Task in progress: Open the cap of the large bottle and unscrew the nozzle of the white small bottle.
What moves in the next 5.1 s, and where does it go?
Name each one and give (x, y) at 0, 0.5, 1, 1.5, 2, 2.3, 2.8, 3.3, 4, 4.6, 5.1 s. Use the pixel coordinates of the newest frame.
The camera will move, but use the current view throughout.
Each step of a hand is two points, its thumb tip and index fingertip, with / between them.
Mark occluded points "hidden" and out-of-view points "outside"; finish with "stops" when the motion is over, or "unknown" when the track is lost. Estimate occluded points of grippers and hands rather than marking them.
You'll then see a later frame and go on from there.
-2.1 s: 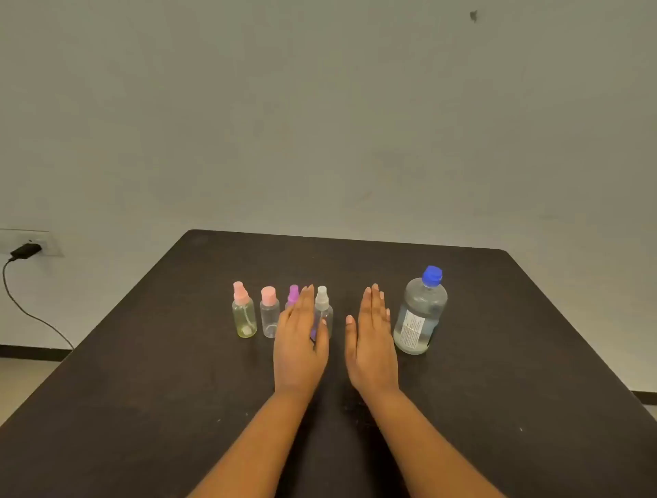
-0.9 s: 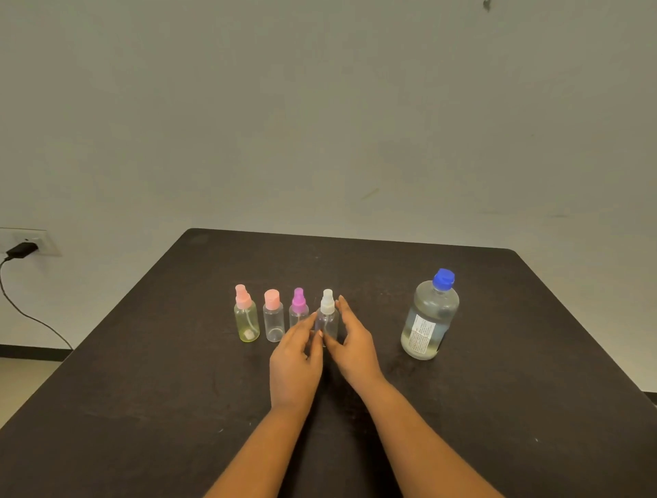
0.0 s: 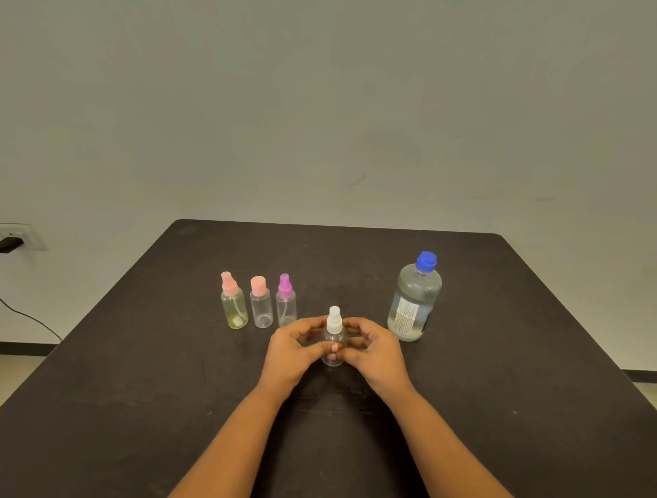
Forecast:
large clear labeled bottle: (414, 301) (414, 301) (414, 301) (416, 302) (405, 325) (403, 335) stops
blue bottle cap: (426, 261) (426, 261) (426, 261) (424, 261) (415, 283) (412, 292) stops
left hand: (335, 348)/(331, 316) (337, 354)/(335, 314) (391, 270)/(390, 238) (425, 292)/(408, 261) (410, 316)/(396, 280) (408, 329)/(391, 288) (416, 311)/(408, 279) (420, 317)/(405, 287) stops
right hand: (330, 355)/(335, 324) (327, 364)/(339, 319) (400, 284)/(432, 260) (404, 295)/(430, 263) (395, 325)/(420, 285) (391, 337)/(418, 294) (411, 295)/(430, 263) (401, 291)/(410, 277) stops

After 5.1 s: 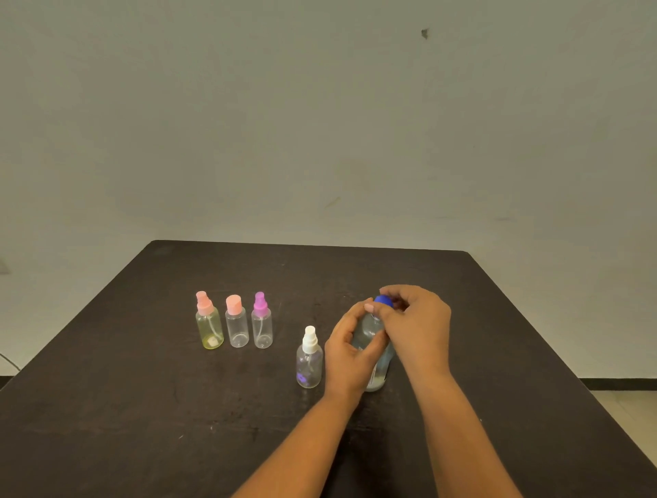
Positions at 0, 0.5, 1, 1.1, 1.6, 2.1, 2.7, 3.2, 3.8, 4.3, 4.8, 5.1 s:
blue bottle cap: (383, 303) (384, 302) (384, 300) (384, 301) (383, 300) (414, 303) (412, 354) (411, 364) (409, 367) stops
left hand: (388, 328)/(378, 299) (389, 329)/(377, 301) (388, 329)/(373, 299) (387, 329)/(376, 301) (390, 330)/(381, 299) (391, 327)/(374, 298) (389, 326)/(373, 297) (391, 326)/(374, 297) (331, 292)/(332, 271) (305, 367)/(309, 329) (312, 372)/(314, 343) (313, 375)/(315, 346)
right hand: (374, 302)/(380, 287) (374, 305)/(379, 290) (372, 294)/(381, 289) (377, 299)/(379, 286) (377, 297)/(384, 286) (402, 303)/(412, 295) (405, 357)/(412, 342) (403, 367)/(415, 348) (362, 294)/(367, 278) (308, 347)/(320, 312) (300, 348)/(303, 334) (292, 336)/(307, 334)

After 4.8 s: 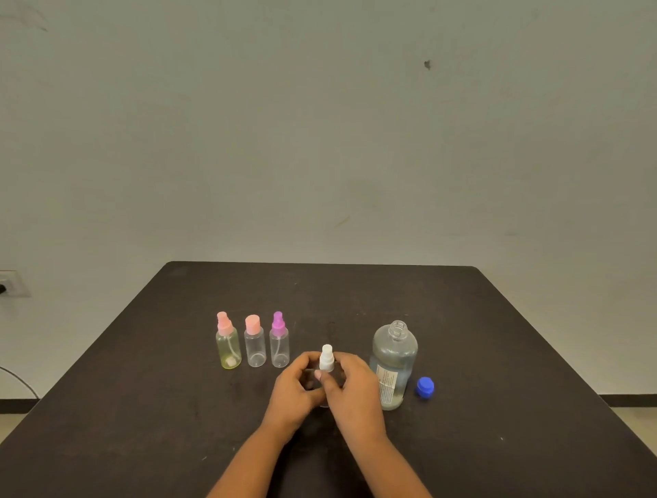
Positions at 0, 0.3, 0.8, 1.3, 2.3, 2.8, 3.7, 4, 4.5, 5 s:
small clear spray bottle: (325, 387) (324, 387) (324, 387) (325, 386) (325, 381) (325, 381) (325, 381) (324, 382) (326, 377) (325, 370)
white spray nozzle with tube: (326, 357) (327, 356) (328, 356) (328, 354) (327, 348) (328, 348) (327, 347) (327, 347) (335, 316) (342, 404)
left hand: (330, 392)/(331, 362) (332, 394)/(333, 366) (333, 392)/(334, 362) (333, 391)/(333, 361) (326, 384)/(328, 353) (329, 384)/(329, 354) (327, 383)/(331, 355) (327, 383)/(331, 358) (330, 384)/(330, 355) (328, 378)/(326, 347)
right hand: (319, 368)/(321, 354) (311, 356)/(325, 353) (328, 354)/(324, 346) (322, 357)/(325, 350) (327, 348)/(324, 326) (328, 355)/(329, 327) (323, 348)/(323, 328) (309, 352)/(324, 326) (328, 314)/(331, 298) (338, 400)/(324, 392)

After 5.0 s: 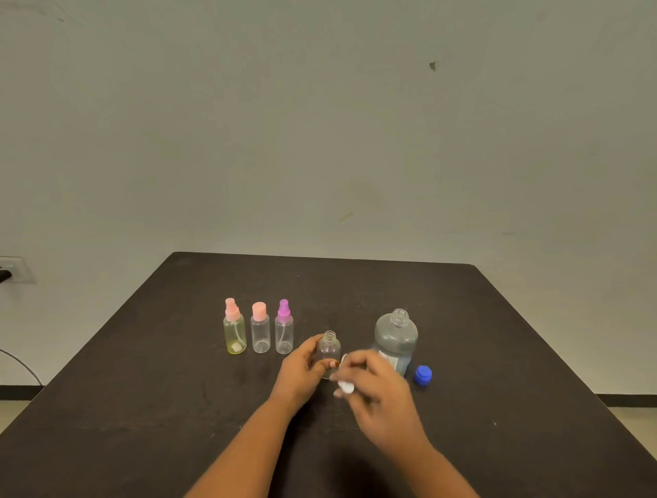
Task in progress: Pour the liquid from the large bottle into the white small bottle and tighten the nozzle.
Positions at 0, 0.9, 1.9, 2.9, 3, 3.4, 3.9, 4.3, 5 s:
white spray nozzle with tube: (346, 385) (335, 426) (319, 423) stops
large clear labeled bottle: (394, 349) (394, 349) (394, 349) (393, 351) (393, 349) (385, 330) (380, 333) (380, 330) (381, 323)
left hand: (331, 364)/(330, 335) (331, 359)/(327, 329) (333, 357)/(332, 332) (333, 353)/(327, 331) stops
right hand: (343, 382)/(330, 373) (344, 433)/(319, 425) (382, 370)/(363, 347) (368, 350)/(407, 328) (368, 350)/(406, 326) (367, 345)/(387, 310) (368, 344)/(370, 306) (368, 339)/(367, 299) (373, 333)/(364, 295)

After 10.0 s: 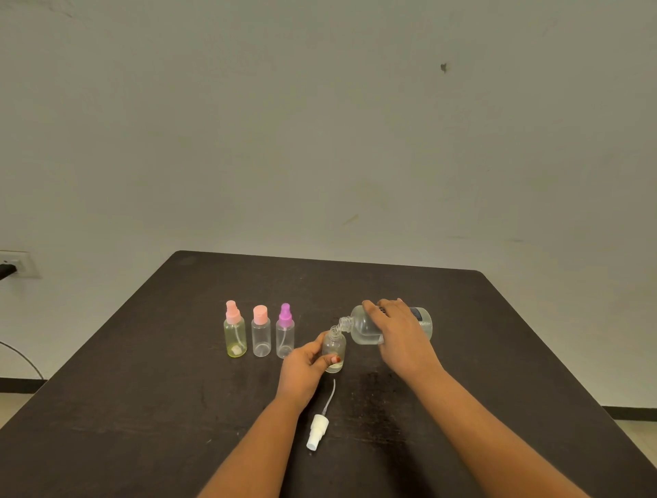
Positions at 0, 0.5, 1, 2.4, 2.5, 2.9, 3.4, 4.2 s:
large clear labeled bottle: (386, 324) (386, 325) (386, 324) (386, 324) (386, 324) (384, 336) (391, 334) (406, 340)
right hand: (384, 331)/(365, 295) (386, 332)/(366, 296) (384, 333)/(366, 297) (382, 334)/(365, 297) (382, 334)/(365, 297) (375, 344)/(372, 304) (372, 342)/(400, 308) (380, 342)/(440, 316)

